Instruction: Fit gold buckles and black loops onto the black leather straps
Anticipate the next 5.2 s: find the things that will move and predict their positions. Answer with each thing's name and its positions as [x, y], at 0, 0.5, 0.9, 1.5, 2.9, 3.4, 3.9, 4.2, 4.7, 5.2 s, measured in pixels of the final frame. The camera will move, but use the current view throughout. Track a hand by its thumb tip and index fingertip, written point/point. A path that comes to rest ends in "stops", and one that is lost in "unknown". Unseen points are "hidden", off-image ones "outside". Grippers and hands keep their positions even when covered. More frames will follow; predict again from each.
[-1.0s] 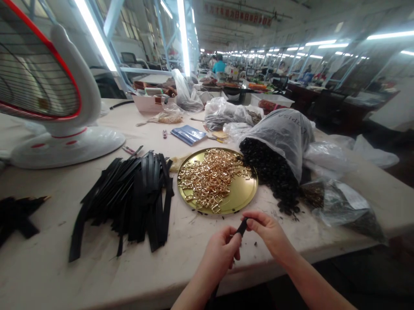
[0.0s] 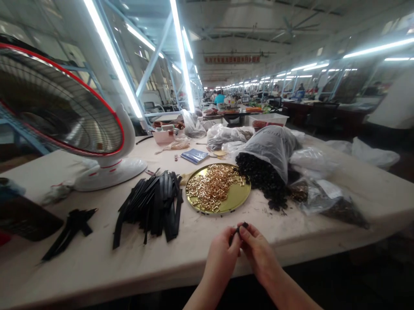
black leather strap with gold buckle: [235, 236] [239, 226] [234, 223] [226, 228] [232, 239] [225, 229] [222, 227] [222, 222] stops
black leather strap: hidden hidden hidden hidden hidden hidden [184, 211] [189, 211] [185, 210] [197, 200]
left hand: [240, 234]/[242, 241] [242, 228]/[237, 224] [237, 222]/[233, 225] [229, 232]/[229, 230] [232, 242]/[234, 248] [223, 227]/[225, 235] [181, 203]/[177, 196] [188, 209]/[182, 201] [184, 216]/[190, 219] [198, 203]/[202, 202]
right hand: [242, 230]/[241, 228] [245, 219]/[243, 222] [236, 217]/[234, 216] [235, 216]/[242, 220] [236, 232]/[236, 235] [227, 231]/[223, 226] [235, 227]/[234, 216] [232, 231]/[227, 225] [235, 237]/[230, 235] [261, 190]/[259, 190]

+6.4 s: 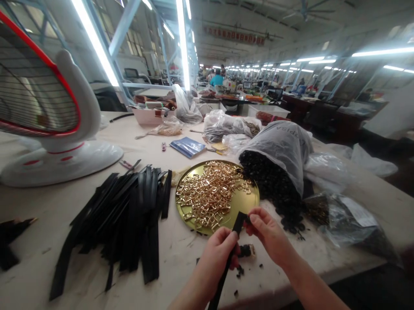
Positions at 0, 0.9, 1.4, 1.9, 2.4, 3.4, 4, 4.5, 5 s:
black leather strap: [227, 258] [237, 262] [233, 280] [245, 278] [246, 255] [222, 250] [215, 282] [225, 284] [232, 262]
gold buckle: hidden hidden hidden hidden hidden hidden [232, 243] [240, 242] [246, 244]
small black loop: [247, 219] [251, 247] [246, 244] [251, 245] [249, 251] hidden hidden hidden hidden
left hand: [238, 233]/[234, 242] [239, 262]/[235, 270] [241, 254]/[240, 264] [251, 258]/[250, 265] [248, 260]/[244, 241] [231, 227]/[231, 237] [230, 241]/[227, 244] [239, 249]/[238, 255] [236, 260]/[240, 269]
right hand: [252, 218]/[250, 218] [254, 246]/[252, 243] [252, 239]/[253, 238] [254, 237]/[247, 235] [257, 246]/[246, 240] [242, 194]/[243, 194] [231, 244]/[231, 240] [239, 247]/[244, 245] [247, 245]/[247, 240]

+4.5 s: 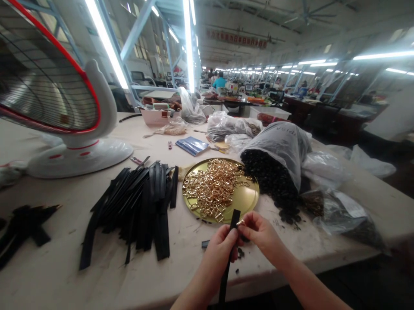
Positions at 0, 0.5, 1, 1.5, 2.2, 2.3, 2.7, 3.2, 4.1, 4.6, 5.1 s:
black leather strap: [228, 257] [234, 241] [234, 243] [235, 243] [235, 239] [236, 239] [236, 234] [235, 237] [239, 247] [235, 266] [242, 237]
gold buckle: [241, 223] [246, 226] [241, 241] [237, 240] [239, 233] [240, 232] [236, 229] [240, 234] [247, 240] [247, 242] [240, 235]
left hand: [240, 229]/[239, 235] [237, 239]/[240, 247] [243, 245]/[244, 248] [241, 248]/[243, 248] [238, 244]/[239, 241] [239, 242]/[238, 241] [241, 234]/[239, 239] [243, 235]/[240, 241] [248, 243]/[245, 251] [248, 243]/[247, 250] [244, 239]/[239, 247]
right hand: [240, 227]/[244, 227] [247, 226]/[247, 224] [243, 231]/[243, 235] [242, 235]/[245, 235] [243, 227]/[244, 226] [243, 227]/[243, 225] [242, 231]/[242, 234] [245, 224]/[244, 233] [251, 228]/[251, 240] [252, 228]/[254, 239] [246, 233]/[249, 238]

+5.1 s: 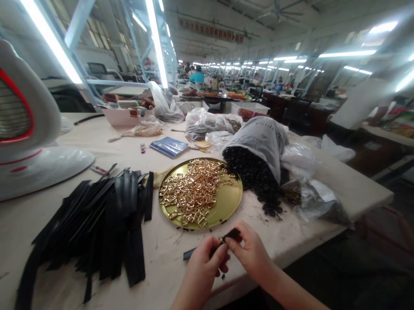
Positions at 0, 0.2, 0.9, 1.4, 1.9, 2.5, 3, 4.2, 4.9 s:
black leather strap: [224, 243] [223, 236] [219, 251] [219, 251] [215, 247] [218, 251] [219, 284] [225, 263] [224, 274]
gold buckle: [223, 240] [221, 236] hidden hidden [224, 238] [226, 245] [232, 262] hidden hidden
small black loop: hidden hidden [241, 202] [231, 224] [228, 235] hidden hidden hidden hidden
left hand: [227, 244]/[223, 253] [228, 239]/[224, 235] [231, 227]/[228, 232] [229, 234]/[228, 239] [227, 242]/[224, 222] [227, 248]/[221, 229] [229, 268]/[224, 263] [231, 270]/[230, 261] [229, 276]/[228, 268]
right hand: [229, 238]/[232, 242] [234, 238]/[232, 248] [245, 205]/[247, 203] [237, 224]/[237, 224] [231, 230]/[232, 231] [231, 247]/[226, 242] [232, 281]/[235, 265] [233, 259]/[231, 260] [232, 265]/[229, 257]

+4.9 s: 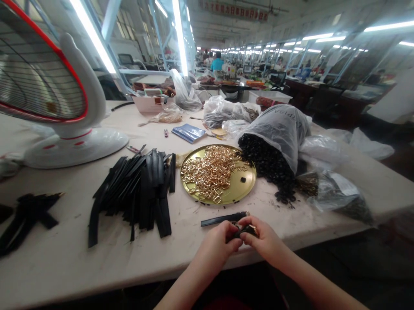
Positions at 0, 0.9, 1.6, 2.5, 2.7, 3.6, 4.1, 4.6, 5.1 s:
black leather strap: [237, 234] [238, 231] [231, 215] stops
black leather strap: hidden hidden hidden [230, 214] [235, 229] [242, 229] [337, 250] [338, 275] [325, 262]
gold buckle: hidden [252, 226] hidden hidden hidden hidden [250, 214] stops
left hand: [240, 242]/[239, 236] [236, 241]/[237, 237] [211, 200]/[212, 202] [207, 192]/[203, 193] [219, 204]/[220, 207] [223, 203]/[224, 213] [305, 288]/[312, 253] [318, 241]/[317, 245] [305, 234]/[304, 238]
right hand: [242, 234]/[240, 228] [248, 230]/[250, 231] [244, 204]/[242, 206] [252, 208]/[246, 200] [237, 239]/[238, 253] [247, 238]/[244, 257] [332, 242]/[318, 251] [330, 266]/[319, 278] [319, 253]/[313, 270]

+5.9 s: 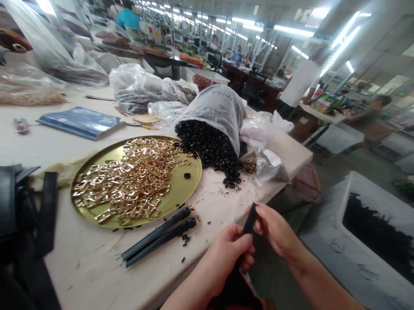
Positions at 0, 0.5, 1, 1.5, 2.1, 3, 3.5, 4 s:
black leather strap: [242, 247] [237, 241] [184, 219] [168, 238] [177, 244] [184, 228] [166, 215] [157, 233]
small black loop: [187, 176] [187, 176] [187, 176] [192, 184] [200, 199] [198, 215] hidden hidden
left hand: [254, 236]/[249, 238] [246, 234]/[241, 237] [190, 201]/[195, 208] [175, 213]/[180, 217] [184, 232]/[188, 235] [190, 230]/[192, 237] [173, 206]/[177, 210] [162, 210]/[165, 213]
right hand: [258, 208]/[248, 212] [246, 206]/[242, 201] [210, 171]/[208, 170] [189, 181]/[184, 179] [201, 206]/[204, 207] [195, 219]/[195, 212] [188, 180]/[186, 176] [176, 167]/[177, 165]

